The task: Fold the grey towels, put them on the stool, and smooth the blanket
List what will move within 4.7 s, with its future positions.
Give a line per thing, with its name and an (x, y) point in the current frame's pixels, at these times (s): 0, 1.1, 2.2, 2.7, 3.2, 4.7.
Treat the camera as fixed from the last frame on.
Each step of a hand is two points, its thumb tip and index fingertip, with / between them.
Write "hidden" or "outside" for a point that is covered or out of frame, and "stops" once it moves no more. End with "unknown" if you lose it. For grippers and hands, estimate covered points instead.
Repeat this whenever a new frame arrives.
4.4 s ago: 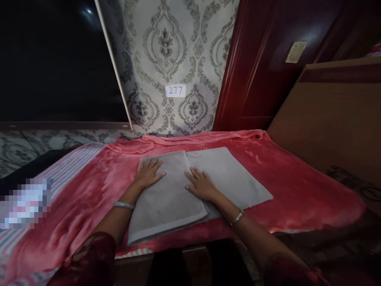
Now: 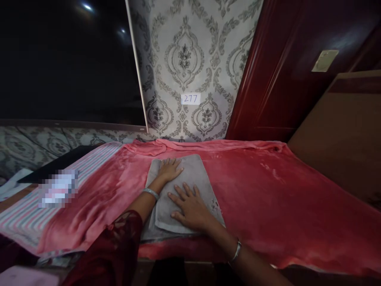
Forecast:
grey towel: (182, 189) (182, 189) (181, 192) (179, 194) (181, 195) (193, 196)
left hand: (183, 169)/(181, 161) (179, 223)/(183, 200) (162, 233)/(177, 217) (145, 236)/(166, 219) (144, 236)/(159, 217) (172, 159)/(170, 160)
right hand: (169, 217)/(168, 196) (198, 213)/(193, 199) (215, 226)/(203, 212) (218, 222)/(203, 210) (221, 216)/(208, 203) (222, 165)/(220, 165)

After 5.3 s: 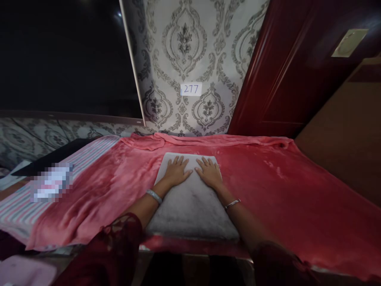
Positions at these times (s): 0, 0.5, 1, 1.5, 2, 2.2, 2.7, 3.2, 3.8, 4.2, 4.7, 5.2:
left hand: (191, 171)/(188, 160) (190, 173)/(188, 162) (180, 214)/(183, 192) (175, 218)/(178, 198) (158, 226)/(155, 205) (151, 221)/(150, 201) (156, 230)/(154, 221) (186, 219)/(183, 195) (191, 234)/(198, 216) (192, 238)/(199, 225) (194, 240)/(198, 225) (184, 243)/(189, 228)
right hand: (196, 167)/(197, 158) (197, 170)/(198, 161) (201, 212)/(200, 192) (206, 217)/(202, 198) (226, 228)/(226, 205) (226, 226)/(228, 202) (233, 224)/(231, 200) (202, 217)/(199, 196) (192, 206)/(184, 194) (190, 174)/(187, 164) (192, 165)/(191, 158) (166, 191)/(160, 179)

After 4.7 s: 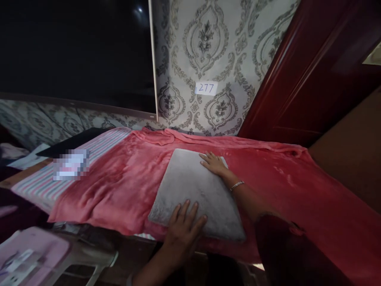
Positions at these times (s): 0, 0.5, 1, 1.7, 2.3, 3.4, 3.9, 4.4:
left hand: (200, 232)/(205, 219) (190, 234)/(195, 220) (188, 231)/(195, 221) (177, 237)/(183, 219) (179, 229)/(182, 214) (220, 240)/(225, 225) (214, 243)/(224, 224) (186, 233)/(194, 213)
right hand: (200, 162)/(199, 155) (174, 183)/(169, 172) (177, 159)/(175, 153) (167, 182)/(161, 173) (168, 157)/(166, 150) (212, 158)/(210, 154) (207, 184)/(201, 172) (214, 203)/(210, 189)

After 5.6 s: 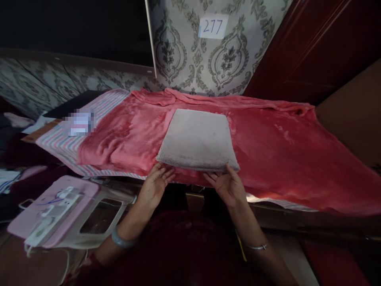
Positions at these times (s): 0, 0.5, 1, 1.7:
left hand: (165, 169)/(165, 164) (167, 164)/(169, 164) (153, 141)/(166, 139) (169, 128)/(175, 126)
right hand: (225, 161)/(216, 159) (213, 159)/(214, 156) (214, 160)/(216, 158) (235, 141)/(229, 142)

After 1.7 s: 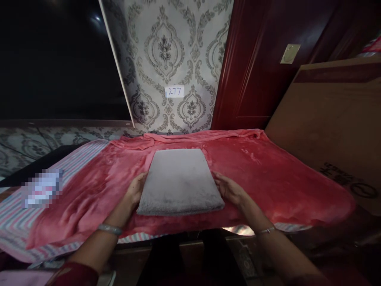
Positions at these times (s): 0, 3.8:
left hand: (152, 175)/(158, 171) (159, 169)/(162, 165)

